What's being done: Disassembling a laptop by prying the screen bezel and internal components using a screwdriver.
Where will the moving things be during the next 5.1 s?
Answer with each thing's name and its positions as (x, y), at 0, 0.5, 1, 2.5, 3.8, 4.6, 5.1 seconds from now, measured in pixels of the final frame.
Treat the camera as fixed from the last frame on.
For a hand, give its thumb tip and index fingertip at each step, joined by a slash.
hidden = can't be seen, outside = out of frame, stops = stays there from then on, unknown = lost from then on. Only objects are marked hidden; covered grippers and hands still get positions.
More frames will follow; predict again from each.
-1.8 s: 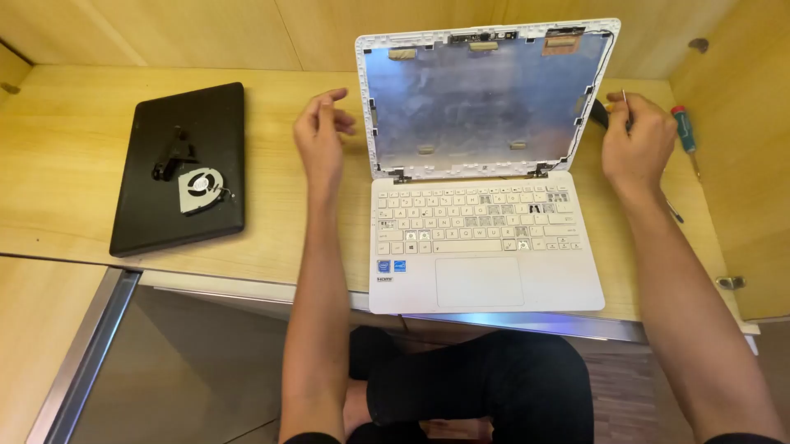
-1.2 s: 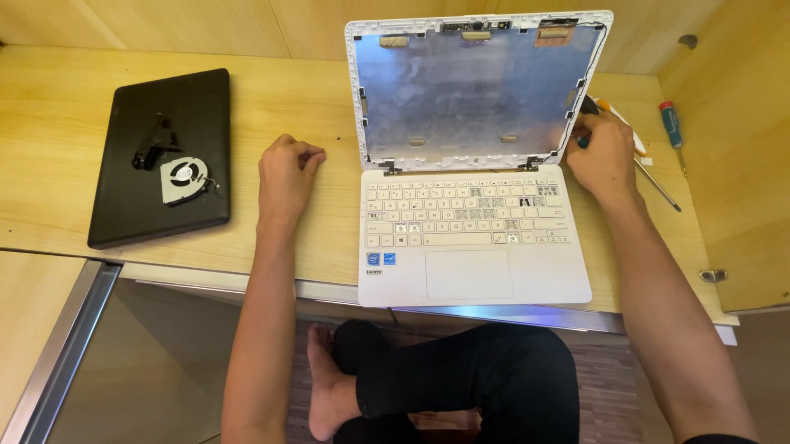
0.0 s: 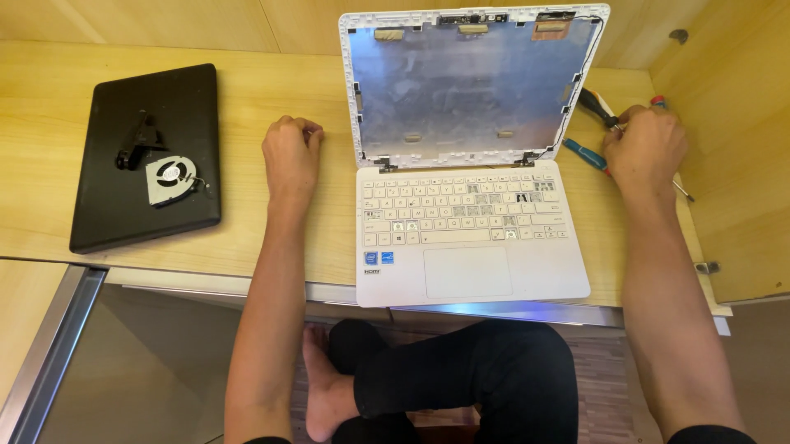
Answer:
long black-handled screwdriver: (621, 130) (742, 79) (456, 198) (469, 203) (386, 260) (387, 258) (402, 263)
tiny dark screw: hidden hidden (377, 146) (365, 147) (391, 170) (387, 161) (384, 165)
left hand: (315, 133)/(319, 135) (330, 124)/(332, 129) (364, 140)/(364, 138) (360, 150)/(359, 134) (383, 180)/(380, 145) (371, 170)/(356, 134) (380, 171)/(382, 163)
right hand: (619, 133)/(622, 122) (747, 78)/(747, 81) (451, 191)/(442, 190) (446, 189)/(430, 191) (410, 244)/(403, 237) (412, 241)/(405, 231) (411, 251)/(400, 239)

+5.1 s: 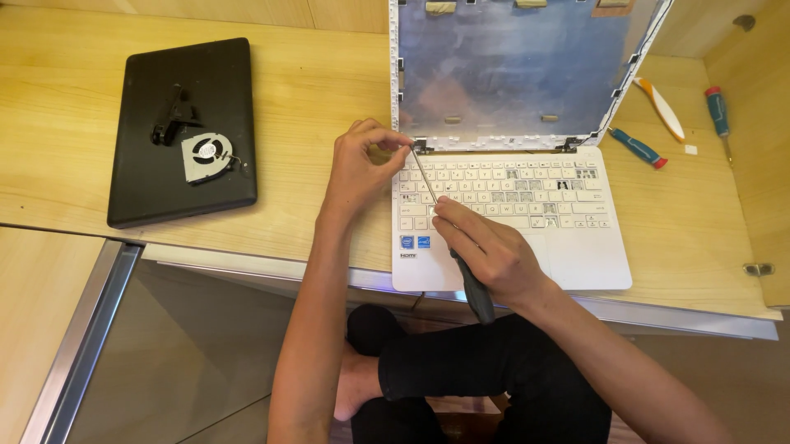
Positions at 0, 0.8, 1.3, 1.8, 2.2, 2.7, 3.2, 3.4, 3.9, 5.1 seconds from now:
long black-handled screwdriver: (452, 242) (473, 234) (480, 234) (484, 235) (493, 233) (499, 229) (509, 217) (508, 216) (473, 221) (485, 230)
left hand: (412, 151)/(415, 143) (413, 150)/(411, 140) (412, 154)/(413, 147) (414, 152)/(416, 144) (417, 151)/(419, 147) (422, 154)/(422, 150) (425, 153)/(423, 151) (428, 156)/(426, 155) (424, 169)/(409, 125) (414, 153)/(419, 147)
right hand: (447, 233)/(435, 220) (459, 216)/(449, 215) (458, 216)/(449, 213) (461, 216)/(454, 213) (469, 212)/(462, 208) (473, 207)/(469, 202) (482, 201)/(482, 192) (479, 199)/(477, 192) (457, 202)/(448, 196) (459, 210)/(455, 204)

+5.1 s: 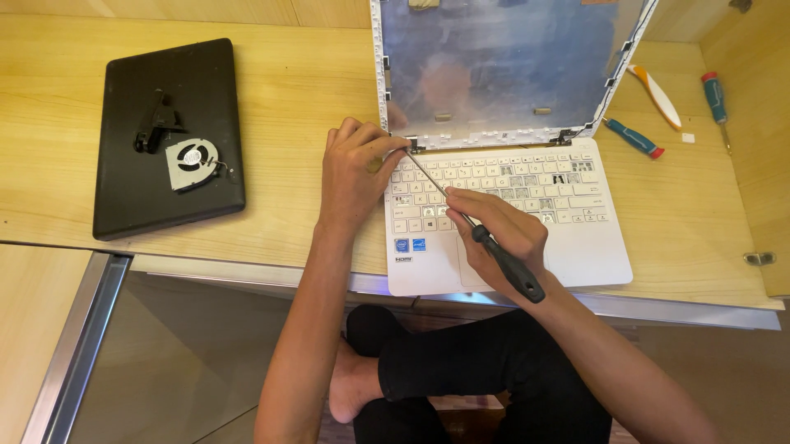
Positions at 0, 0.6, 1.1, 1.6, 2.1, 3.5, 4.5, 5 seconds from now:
long black-handled screwdriver: (478, 231) (490, 225) (465, 224) (443, 225) (438, 228) (418, 234) (413, 236) (402, 235)
left hand: (404, 152)/(408, 145) (405, 148)/(410, 144) (408, 157)/(412, 140) (397, 156)/(380, 111) (397, 153)/(389, 118) (419, 171)/(387, 146) (416, 172)/(407, 163) (413, 170)/(393, 153)
right hand: (451, 210)/(446, 204) (459, 200)/(456, 197) (441, 201)/(436, 196) (428, 206)/(425, 200) (422, 210)/(419, 202) (408, 200)/(417, 203) (409, 205)/(399, 203) (415, 205)/(402, 201)

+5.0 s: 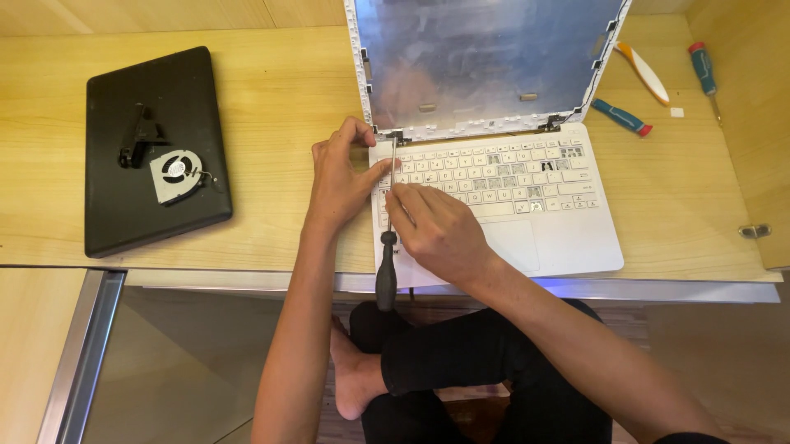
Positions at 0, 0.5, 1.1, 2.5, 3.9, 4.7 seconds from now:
long black-handled screwdriver: (389, 231) (398, 235) (419, 242) (459, 231) (422, 218) (438, 204)
left hand: (397, 164)/(375, 148) (388, 147)/(372, 127) (380, 144)/(376, 134) (386, 137)/(395, 131) (388, 156)/(363, 102) (380, 147)/(363, 106)
right hand: (400, 199)/(386, 196) (396, 203)/(391, 201) (407, 209)/(415, 221) (429, 200)/(429, 199) (399, 195)/(403, 193) (410, 183)/(409, 179)

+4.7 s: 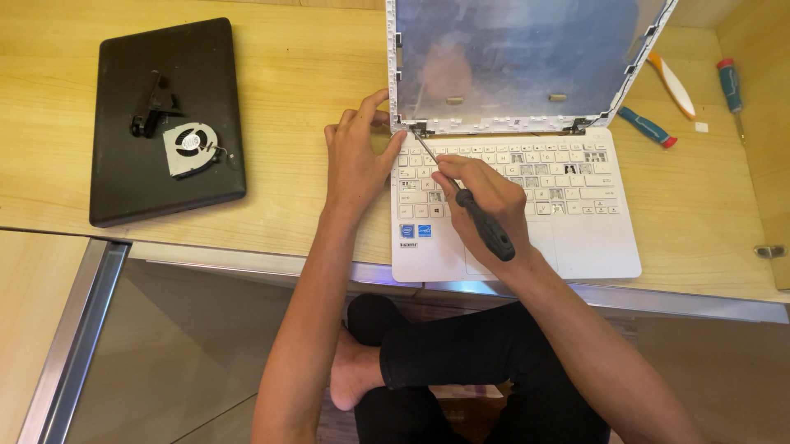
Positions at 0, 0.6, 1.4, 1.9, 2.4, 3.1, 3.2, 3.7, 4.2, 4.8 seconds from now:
long black-handled screwdriver: (463, 197) (455, 207) (433, 206) (454, 212) (475, 213) (514, 189) (512, 190) (518, 187) stops
left hand: (402, 136)/(390, 92) (405, 138)/(393, 96) (430, 158)/(398, 131) (413, 146)/(403, 121) (412, 145)/(413, 139) (421, 147)/(423, 132) (422, 147)/(422, 136) (404, 138)/(405, 130) stops
right hand: (436, 174)/(436, 169) (431, 183)/(433, 180) (423, 181)/(417, 184) (430, 183)/(426, 185) (448, 187)/(443, 184) (478, 167)/(477, 162) stops

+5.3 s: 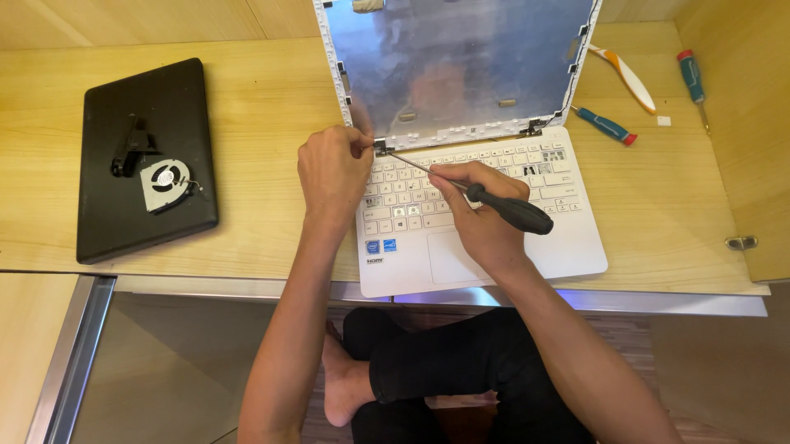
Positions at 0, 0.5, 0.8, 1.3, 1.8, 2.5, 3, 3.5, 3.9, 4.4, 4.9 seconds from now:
long black-handled screwdriver: (473, 192) (476, 191) (478, 191) (476, 192) (476, 191) (475, 194) (479, 194) (480, 193) (480, 194) (480, 195) (460, 206)
left hand: (366, 152)/(371, 144) (362, 152)/(366, 142) (364, 158)/(367, 147) (350, 152)/(357, 146) (350, 150)/(358, 145) (364, 156)/(364, 149) (362, 161)/(363, 153) (364, 156)/(364, 151) (364, 155)/(363, 152) (364, 156)/(364, 153) (365, 152)/(346, 147)
right hand: (435, 176)/(434, 170) (436, 175)/(435, 170) (439, 174)/(438, 169) (437, 175)/(436, 170) (437, 176)/(437, 169) (437, 179)/(436, 174) (440, 178)/(440, 172) (440, 178)/(441, 172) (439, 178)/(440, 172) (439, 179)/(439, 172) (426, 190)/(422, 185)

